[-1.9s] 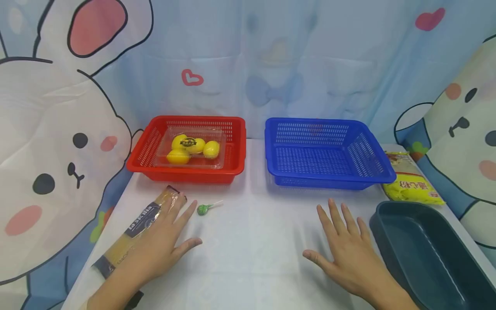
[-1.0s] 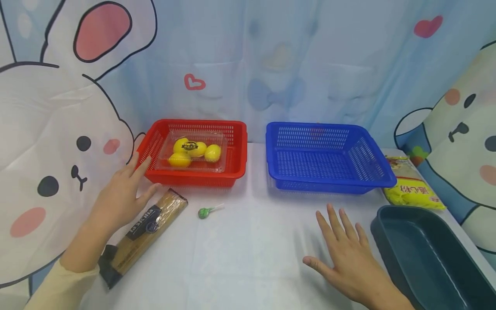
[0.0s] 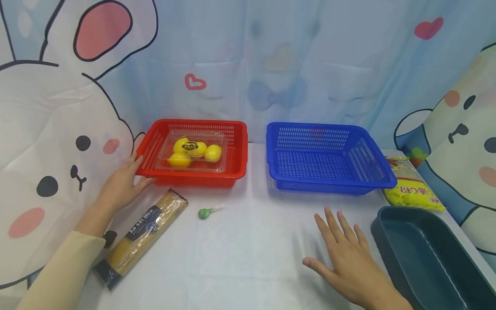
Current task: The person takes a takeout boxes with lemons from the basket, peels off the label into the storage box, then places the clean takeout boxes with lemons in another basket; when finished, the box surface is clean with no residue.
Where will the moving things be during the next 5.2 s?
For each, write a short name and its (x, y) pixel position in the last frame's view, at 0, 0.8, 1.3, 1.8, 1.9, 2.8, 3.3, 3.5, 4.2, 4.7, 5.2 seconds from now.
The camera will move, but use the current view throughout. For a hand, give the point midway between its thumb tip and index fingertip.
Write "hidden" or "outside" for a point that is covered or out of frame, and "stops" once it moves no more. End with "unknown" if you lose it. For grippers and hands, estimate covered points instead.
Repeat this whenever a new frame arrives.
right hand: (320, 234) (318, 234) (300, 198) (263, 166) (255, 160) (231, 142) (226, 140) (224, 141) (224, 145) stops

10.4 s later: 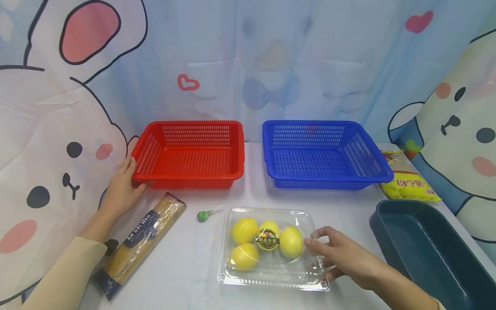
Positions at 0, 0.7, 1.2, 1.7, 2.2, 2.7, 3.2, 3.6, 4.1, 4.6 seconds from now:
left hand: (159, 169) (159, 168) (162, 173) (188, 182) (230, 207) (253, 231) (257, 238) (259, 248) stops
right hand: (320, 237) (319, 238) (319, 238) (318, 238) (318, 238) (319, 237) (316, 234) (317, 234) (320, 228) (314, 215)

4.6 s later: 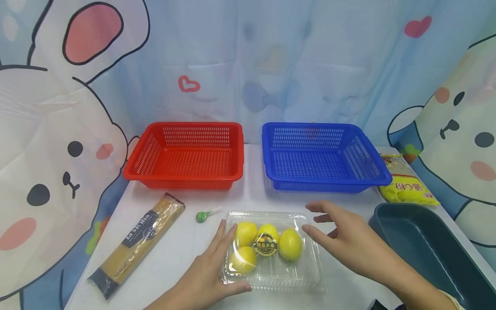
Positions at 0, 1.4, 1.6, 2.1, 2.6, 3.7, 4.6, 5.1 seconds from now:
right hand: (313, 217) (267, 237) (265, 240) (268, 245) (272, 244) (273, 243) (276, 244) (282, 248)

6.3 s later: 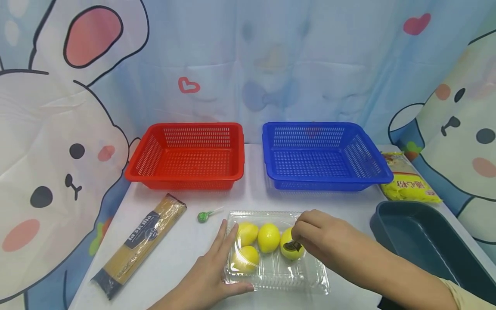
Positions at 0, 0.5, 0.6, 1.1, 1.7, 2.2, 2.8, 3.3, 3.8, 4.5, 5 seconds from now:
black and yellow label sticker: (292, 246) (305, 245) (312, 242) (359, 221) (403, 224) (408, 231) (401, 239) (398, 238) stops
right hand: (309, 243) (323, 241) (330, 238) (376, 217) (420, 218) (420, 224) (410, 231) (404, 236) (401, 236) stops

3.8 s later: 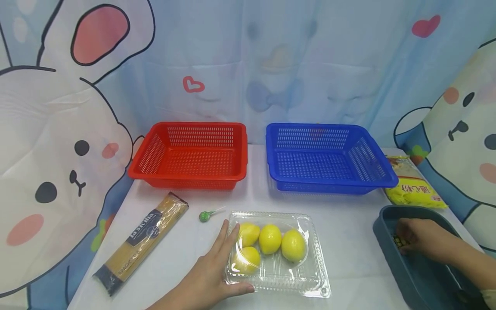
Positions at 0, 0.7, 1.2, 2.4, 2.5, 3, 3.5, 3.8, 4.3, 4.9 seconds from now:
right hand: (406, 241) (406, 241) (404, 238) (353, 221) (349, 223) (329, 233) (345, 215) (372, 191) (382, 179) (382, 175)

